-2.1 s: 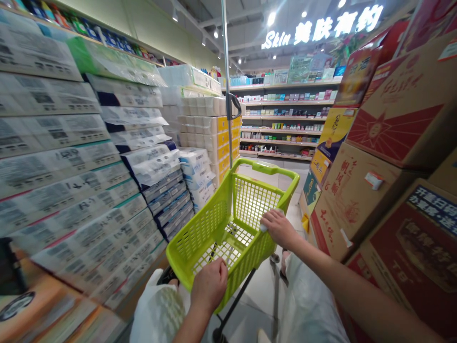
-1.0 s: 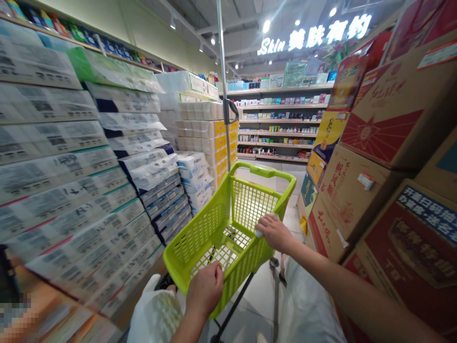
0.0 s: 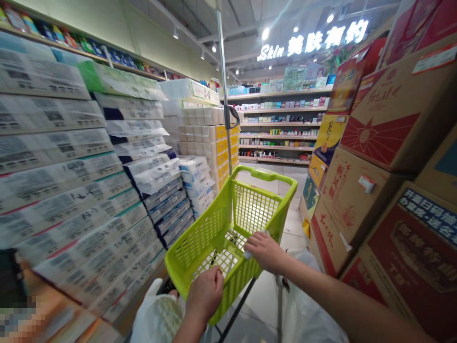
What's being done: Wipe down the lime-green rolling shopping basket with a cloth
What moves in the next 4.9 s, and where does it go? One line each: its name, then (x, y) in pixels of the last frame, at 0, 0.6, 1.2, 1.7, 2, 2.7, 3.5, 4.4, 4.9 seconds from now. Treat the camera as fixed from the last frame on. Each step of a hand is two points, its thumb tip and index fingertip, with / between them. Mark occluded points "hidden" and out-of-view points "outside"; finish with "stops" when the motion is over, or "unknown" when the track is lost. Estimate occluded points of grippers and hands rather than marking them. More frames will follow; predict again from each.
lime-green rolling shopping basket: (229, 234) (232, 238) (234, 242) (230, 248) (230, 254) (224, 288) (227, 316) (224, 281) (227, 264)
small white cloth: (248, 253) (249, 246) (254, 242) (294, 238) (307, 239) (296, 328) outside (299, 288) (272, 272)
left hand: (217, 272)/(221, 281) (201, 268)/(204, 276) (201, 257)/(202, 245) (227, 275)/(230, 248) (225, 277)/(228, 250) (237, 287)/(241, 260) outside/(277, 339) (274, 278)/(276, 283) (242, 258)/(244, 272)
right hand: (252, 251)/(247, 251) (253, 245)/(250, 245) (260, 241)/(254, 239) (299, 240)/(287, 232) (312, 242)/(300, 236) (300, 329)/(283, 316) outside (304, 287)/(289, 286) (276, 271)/(263, 266)

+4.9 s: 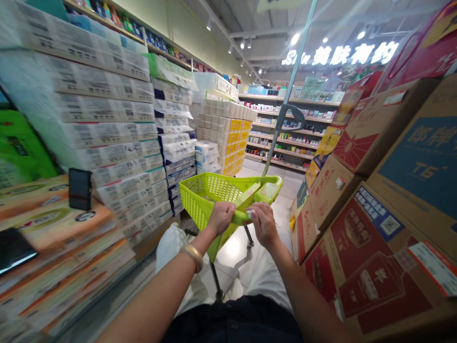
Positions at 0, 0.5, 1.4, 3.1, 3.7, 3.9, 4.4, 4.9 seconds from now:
small white cloth: (252, 213) (244, 215) (235, 219) (236, 186) (241, 194) (246, 194) (243, 193) (228, 196)
left hand: (234, 206)/(234, 217) (228, 207)/(225, 218) (221, 209)/(219, 218) (223, 195)/(216, 200) (218, 198)/(215, 203) stops
right hand: (254, 212)/(247, 211) (247, 212)/(240, 213) (238, 218)/(230, 216) (233, 184)/(235, 191) (242, 192)/(238, 190) (245, 192)/(242, 189) (243, 191)/(239, 189) (230, 194)/(226, 191)

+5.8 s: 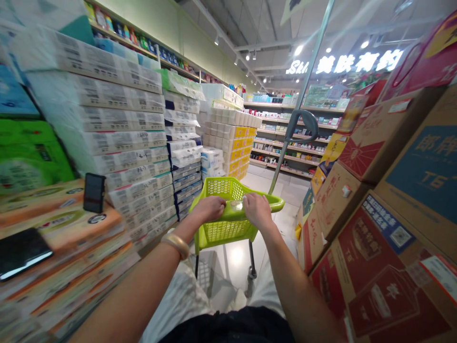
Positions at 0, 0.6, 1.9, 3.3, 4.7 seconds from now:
small white cloth: (245, 200) hidden (263, 203) (267, 205) (237, 201)
right hand: (243, 198)/(240, 201) (246, 197)/(245, 205) (263, 201)/(259, 204) (269, 203)/(265, 203) (238, 199)/(239, 205)

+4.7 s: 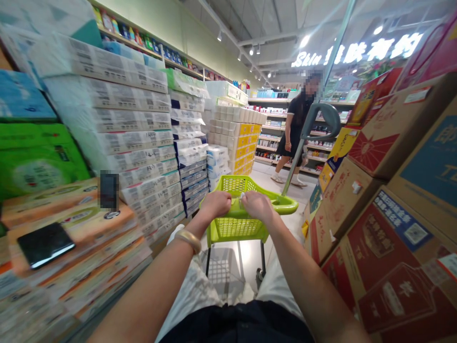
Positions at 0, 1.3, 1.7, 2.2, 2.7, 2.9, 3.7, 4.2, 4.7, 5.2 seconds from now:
small white cloth: (243, 197) (277, 201) (279, 202) (249, 211) (261, 215) (246, 193) (256, 159) (247, 176) (247, 184) (246, 179)
left hand: (228, 201)/(230, 205) (226, 201)/(228, 206) (222, 197)/(222, 203) (235, 190)/(241, 184) (243, 200)/(238, 209) (240, 202)/(238, 209) (236, 206)/(239, 208) (233, 205)/(237, 207) (232, 205)/(236, 206) (230, 203)/(237, 200)
right hand: (244, 195)/(245, 201) (278, 199)/(274, 201) (280, 201)/(276, 208) (249, 215)/(244, 207) (269, 204)/(260, 205) (257, 184)/(247, 185) (245, 161)/(252, 152) (239, 177)/(244, 175) (252, 175)/(245, 181) (249, 176)/(245, 172)

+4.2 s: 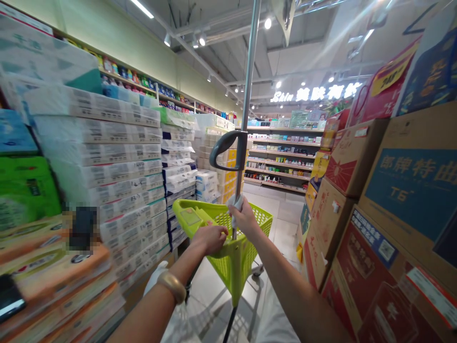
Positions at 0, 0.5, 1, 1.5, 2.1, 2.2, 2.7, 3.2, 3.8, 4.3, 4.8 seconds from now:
lime-green rolling shopping basket: (230, 238) (229, 238) (228, 240) (226, 238) (224, 239) (224, 237) (228, 239) (229, 240) (225, 240) (223, 242) (220, 246)
small white cloth: (236, 204) (235, 213) (234, 208) (239, 147) (221, 142) (197, 149) (211, 156) (243, 169) (224, 231) (212, 245) (224, 250)
left hand: (223, 234)/(227, 236) (221, 235)/(226, 236) (220, 233)/(227, 229) (212, 171)/(215, 155) (221, 166)/(222, 157) (223, 174)/(222, 164) (224, 179)/(223, 163) (223, 168)/(221, 157) (204, 166)/(202, 159) (225, 214)/(221, 203) (211, 233)/(210, 233)
right hand: (228, 205)/(232, 203) (240, 203)/(233, 209) (237, 204)/(233, 200) (239, 144)/(237, 124) (221, 149)/(208, 136) (208, 171)/(194, 162) (214, 168)/(201, 156) (241, 157)/(232, 156) (222, 222)/(220, 224) (210, 251)/(204, 243) (228, 255)/(222, 250)

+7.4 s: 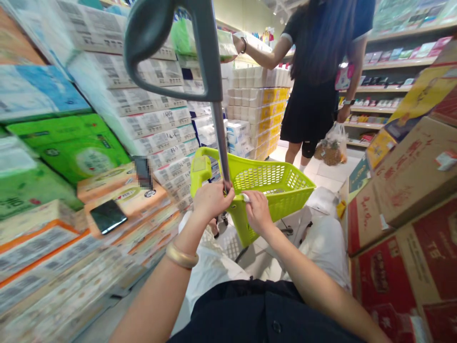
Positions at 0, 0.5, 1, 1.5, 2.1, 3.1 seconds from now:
small white cloth: (246, 197) (247, 196) (250, 197) (243, 197) (242, 198) (226, 201)
left hand: (232, 189)/(227, 190) (231, 189)/(227, 189) (230, 190)/(226, 190) (228, 190)/(225, 190) (222, 192)/(219, 190) (224, 195)/(219, 195)
right hand: (248, 204)/(241, 194) (248, 202)/(242, 193) (252, 202)/(245, 193) (245, 204)/(238, 195) (245, 204)/(238, 196) (226, 208)/(220, 198)

